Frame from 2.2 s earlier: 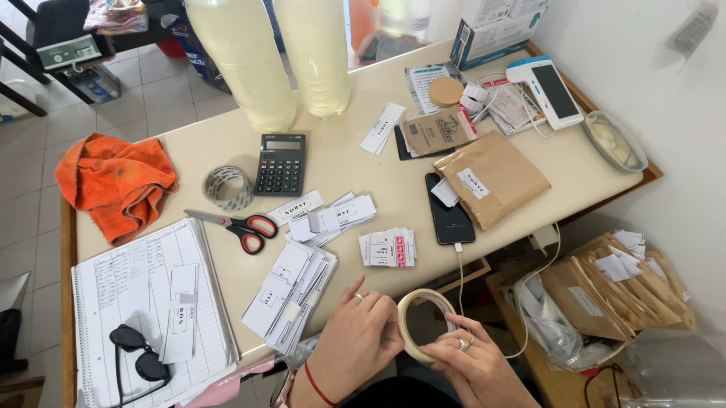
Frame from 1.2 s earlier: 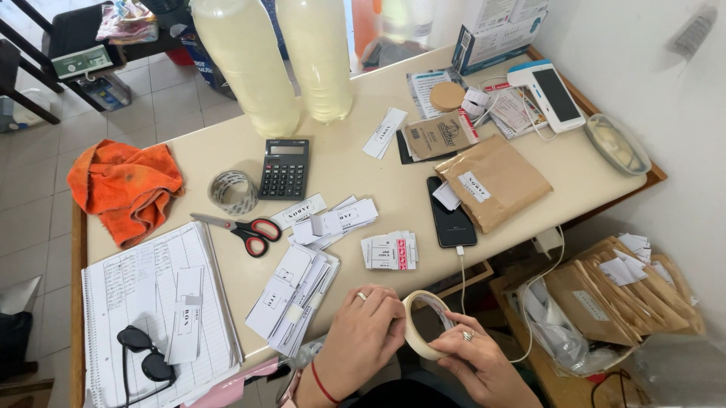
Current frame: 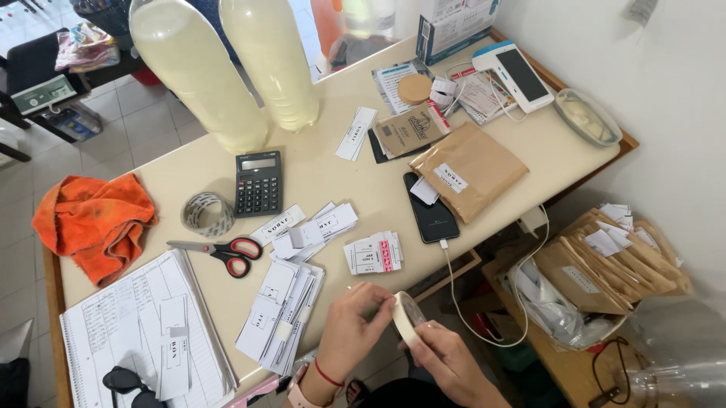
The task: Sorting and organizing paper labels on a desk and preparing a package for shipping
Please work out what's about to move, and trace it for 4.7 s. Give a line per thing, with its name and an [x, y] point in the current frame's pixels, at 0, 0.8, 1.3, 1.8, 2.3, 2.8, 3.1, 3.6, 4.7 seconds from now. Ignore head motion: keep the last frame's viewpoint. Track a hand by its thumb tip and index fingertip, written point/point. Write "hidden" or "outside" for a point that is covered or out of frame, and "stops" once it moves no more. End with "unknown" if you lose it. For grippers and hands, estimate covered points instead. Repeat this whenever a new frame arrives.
roll of cream masking tape: [410, 322] [530, 270] hidden hidden hidden hidden hidden hidden hidden
strip of masking tape: hidden [330, 321] [389, 253] [332, 287] [267, 280] [190, 272] [137, 267] [194, 284] [221, 268]
narrow bundle of white labels: [174, 351] [174, 351] [174, 351] [174, 351] [149, 334] [138, 311] [140, 297] [180, 280] [230, 273]
left hand: [393, 301]/[390, 304] [317, 320]/[322, 319] [365, 269]/[375, 259] [257, 350]/[244, 330] [191, 342]/[149, 331] [162, 325]/[141, 311] [157, 313]/[152, 299] [182, 297]/[174, 283] [200, 282]/[191, 277]
right hand: [413, 340]/[412, 362] [529, 272]/[520, 277] [539, 247]/[550, 249] [340, 283]/[345, 280] [176, 330]/[146, 298] [173, 317]/[160, 278] [171, 305]/[147, 266] [197, 282]/[209, 284] [239, 260]/[247, 257]

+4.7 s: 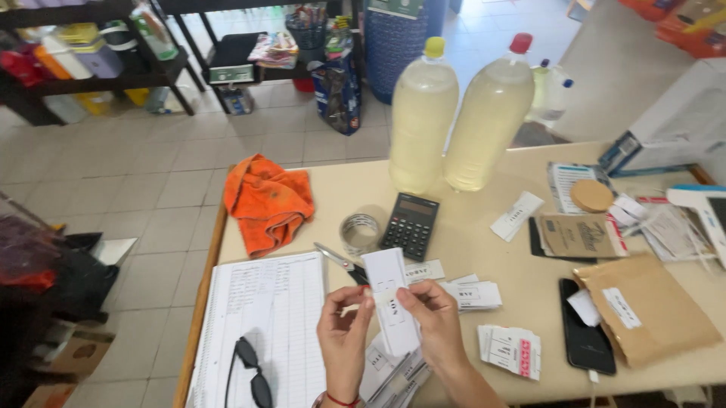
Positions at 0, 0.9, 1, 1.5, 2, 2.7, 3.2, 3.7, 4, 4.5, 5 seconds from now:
narrow bundle of white labels: [392, 303] [473, 361] [458, 360] [420, 344] hidden hidden hidden hidden hidden hidden hidden
large stack of white labels: [391, 374] [421, 348] [422, 354] [420, 355] [414, 393] [409, 348] [406, 352] [452, 324] [593, 343] [603, 362] [575, 358]
small pile of white labels: [472, 295] [472, 295] [472, 295] [432, 294] [435, 289] [416, 336] hidden hidden hidden hidden hidden
brown paper envelope with label: [647, 306] [647, 306] [647, 306] [647, 306] [647, 306] [647, 306] [647, 306] [652, 299] [652, 298] [674, 302] [637, 303]
left hand: [368, 300]/[361, 291] [425, 392]/[418, 337] [420, 391]/[421, 345] [429, 400]/[401, 319] [420, 391]/[440, 366] [422, 369]/[401, 331] [398, 376]/[399, 323] [471, 333]/[461, 298] [633, 357]/[603, 338] [639, 357]/[595, 322] [595, 309]/[587, 301]
right hand: [400, 294]/[408, 294] [483, 360]/[485, 351] [474, 358]/[471, 347] [443, 316]/[438, 276] [439, 301]/[450, 285] [405, 351]/[403, 332] [459, 341]/[441, 307] [649, 330]/[659, 330] [655, 328]/[654, 320] [659, 328]/[653, 322] [650, 344]/[647, 342]

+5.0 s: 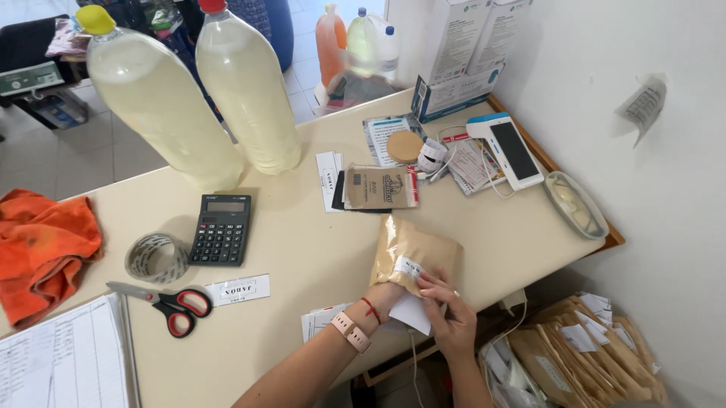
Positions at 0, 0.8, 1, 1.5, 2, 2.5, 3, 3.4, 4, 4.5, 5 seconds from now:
stack of pink and white labels: [322, 322] [335, 328] [333, 329] [332, 367] [365, 347] [345, 320] [361, 321] [351, 317] [366, 329] [361, 333] [371, 332]
brown paper envelope with label: [416, 258] [398, 270] [393, 268] [392, 268] [398, 265] [397, 268] [405, 259] stops
left hand: [418, 261]/[418, 252] [347, 347]/[340, 304] [354, 360]/[348, 305] [340, 370]/[354, 355] [369, 345]/[398, 322] [341, 322]/[356, 307] [388, 340]/[383, 328] [365, 320]/[383, 297] [357, 336]/[383, 297] [369, 335]/[367, 321] [380, 319]/[398, 315]
right hand: [425, 297]/[422, 296] [412, 327]/[391, 312] [372, 348]/[375, 308] [374, 348]/[378, 304] [417, 309]/[407, 282] [387, 361]/[389, 314] [392, 340]/[382, 294] [409, 329]/[393, 296] [411, 326]/[392, 291] [384, 316]/[390, 289] [402, 323]/[384, 297]

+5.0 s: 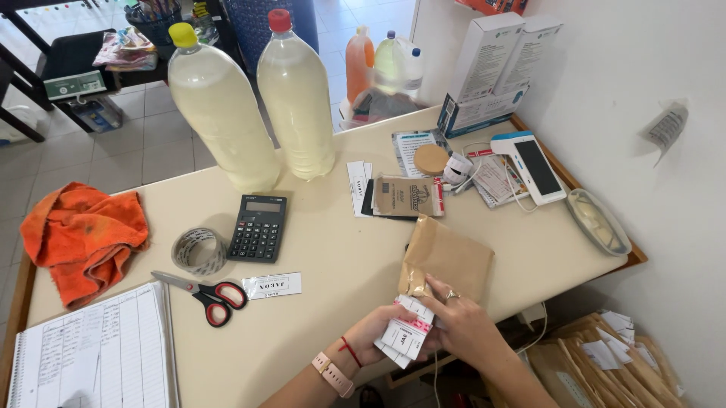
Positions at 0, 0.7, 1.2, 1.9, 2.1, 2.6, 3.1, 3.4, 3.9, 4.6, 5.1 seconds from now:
stack of pink and white labels: [405, 330] [416, 316] hidden hidden hidden hidden hidden hidden hidden hidden hidden
brown paper envelope with label: [446, 263] [449, 266] [452, 270] [581, 370] outside hidden hidden hidden [536, 407] stops
white JABON label: [272, 286] [272, 286] [272, 286] [272, 286] [272, 286] [272, 286] [282, 288] [295, 285] [325, 325] outside hidden
left hand: [415, 317]/[430, 316] [422, 336]/[420, 298] [400, 297]/[388, 285] [490, 308]/[487, 256] [463, 286]/[459, 248] [397, 315]/[397, 296] [281, 310]/[280, 287] [285, 302]/[281, 273] [343, 343]/[332, 325] [441, 362]/[447, 343] [380, 196]/[381, 185]
right hand: [434, 324]/[418, 297] [430, 321]/[421, 297] [432, 319]/[417, 299] outside/[626, 391] outside [557, 334]/[550, 318] [422, 288]/[422, 286] [353, 331]/[351, 329] [419, 400]/[421, 377] outside unknown

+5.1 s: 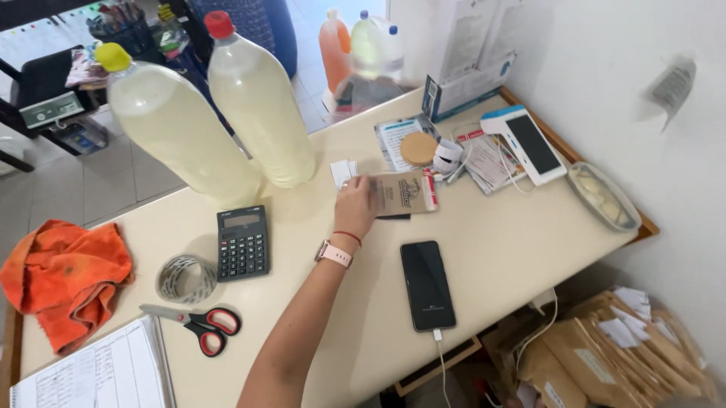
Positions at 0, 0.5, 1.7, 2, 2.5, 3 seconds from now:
white JABON label: [343, 173] [312, 237] [286, 316] stops
roll of clear packing tape: [186, 280] [186, 280] [186, 280] [182, 272] [259, 377] [278, 367]
left hand: [373, 192]/[372, 181] [325, 265]/[325, 248] [297, 349]/[271, 321] [197, 291]/[180, 290] outside/[225, 356] [257, 383]/[246, 357]

